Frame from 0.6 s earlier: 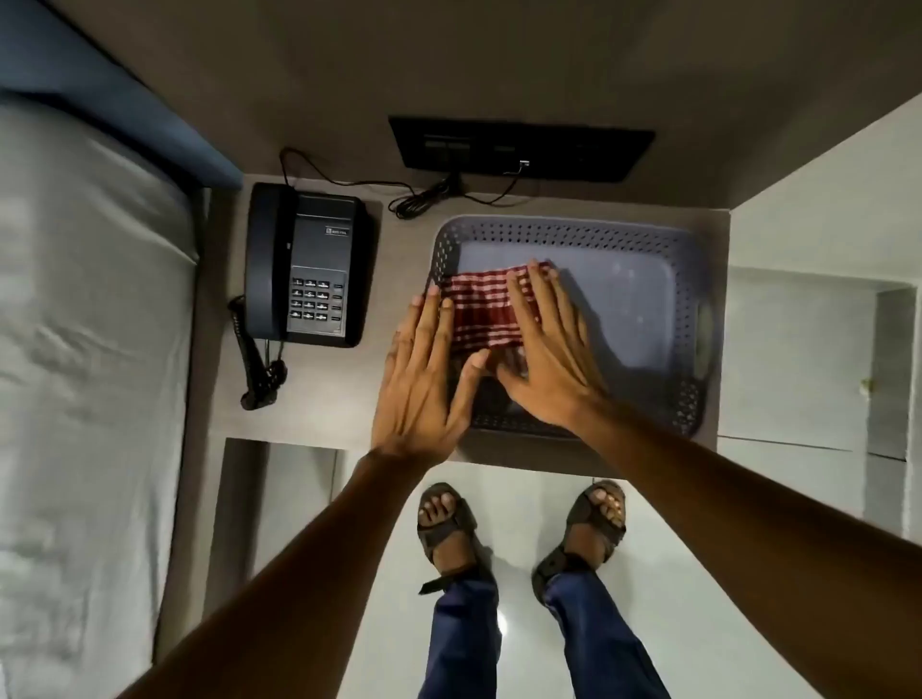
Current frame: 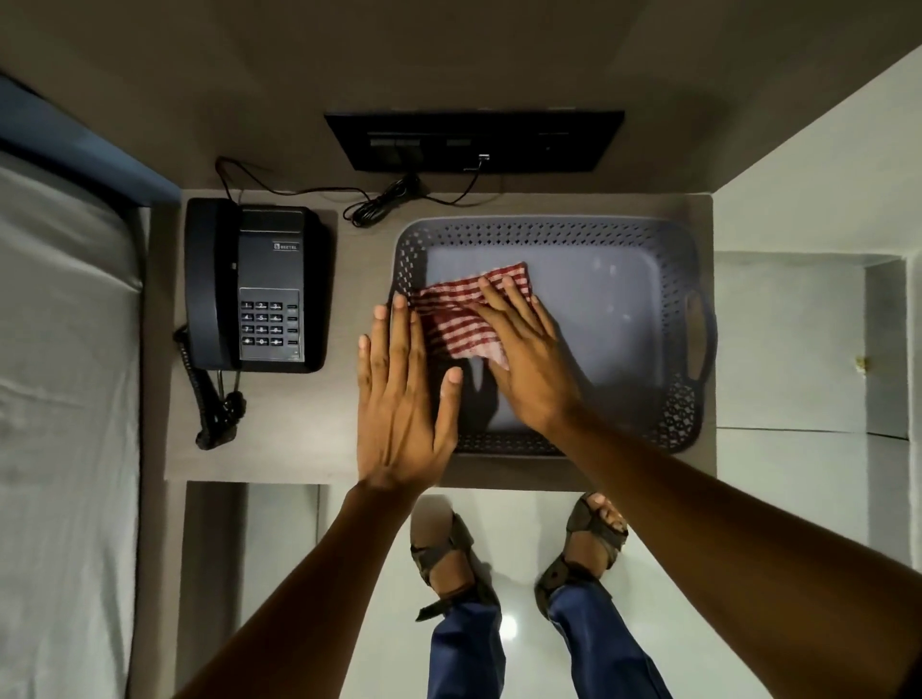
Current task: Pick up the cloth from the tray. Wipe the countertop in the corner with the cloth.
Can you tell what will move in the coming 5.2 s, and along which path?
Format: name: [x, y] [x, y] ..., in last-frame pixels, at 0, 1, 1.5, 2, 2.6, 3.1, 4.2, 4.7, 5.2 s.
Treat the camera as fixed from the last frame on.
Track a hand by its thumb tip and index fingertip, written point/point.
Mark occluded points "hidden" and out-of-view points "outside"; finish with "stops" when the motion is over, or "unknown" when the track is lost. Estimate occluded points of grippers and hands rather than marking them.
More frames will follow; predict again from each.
red and white checkered cloth: [475, 311] outside outside outside [856, 360] [854, 399] [852, 343] [847, 404] [848, 381]
left hand: [449, 370]/[406, 310] [698, 380]/[635, 311] outside/[907, 352] [841, 395]/[821, 356] [813, 403]/[809, 359] [801, 406]/[801, 365] [798, 394]/[796, 356] stops
right hand: [481, 351]/[482, 293] outside outside outside [841, 378]/[859, 359] [843, 417]/[857, 394] [838, 363]/[861, 341] [833, 420]/[859, 400] [830, 400]/[866, 378]

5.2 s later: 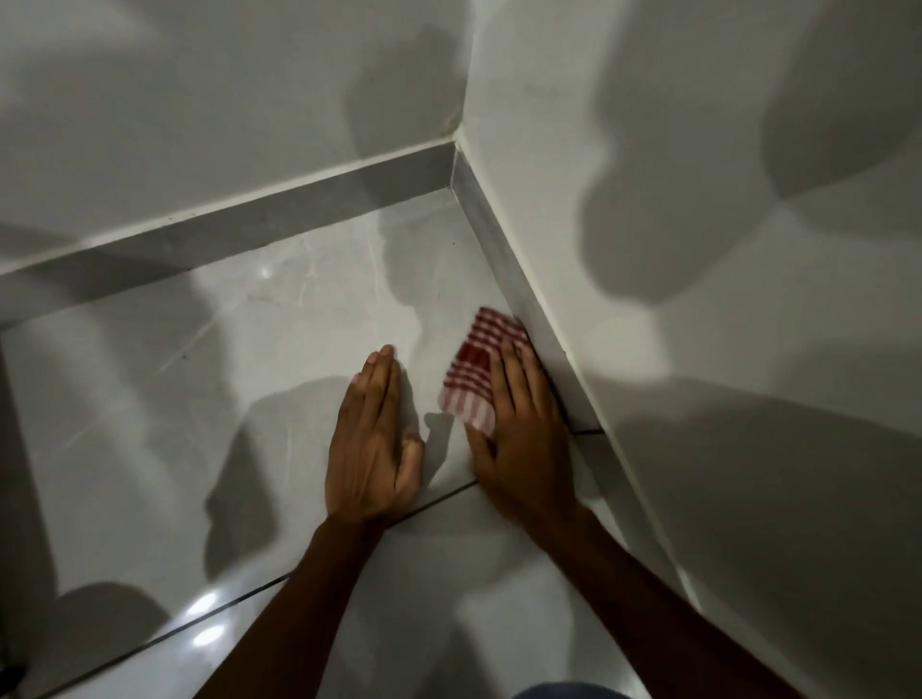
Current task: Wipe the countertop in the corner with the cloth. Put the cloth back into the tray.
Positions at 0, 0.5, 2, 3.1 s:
red and white checkered cloth: [484, 368] [447, 274] hidden hidden
right hand: [476, 411]/[508, 350] [452, 314]/[460, 269] unknown

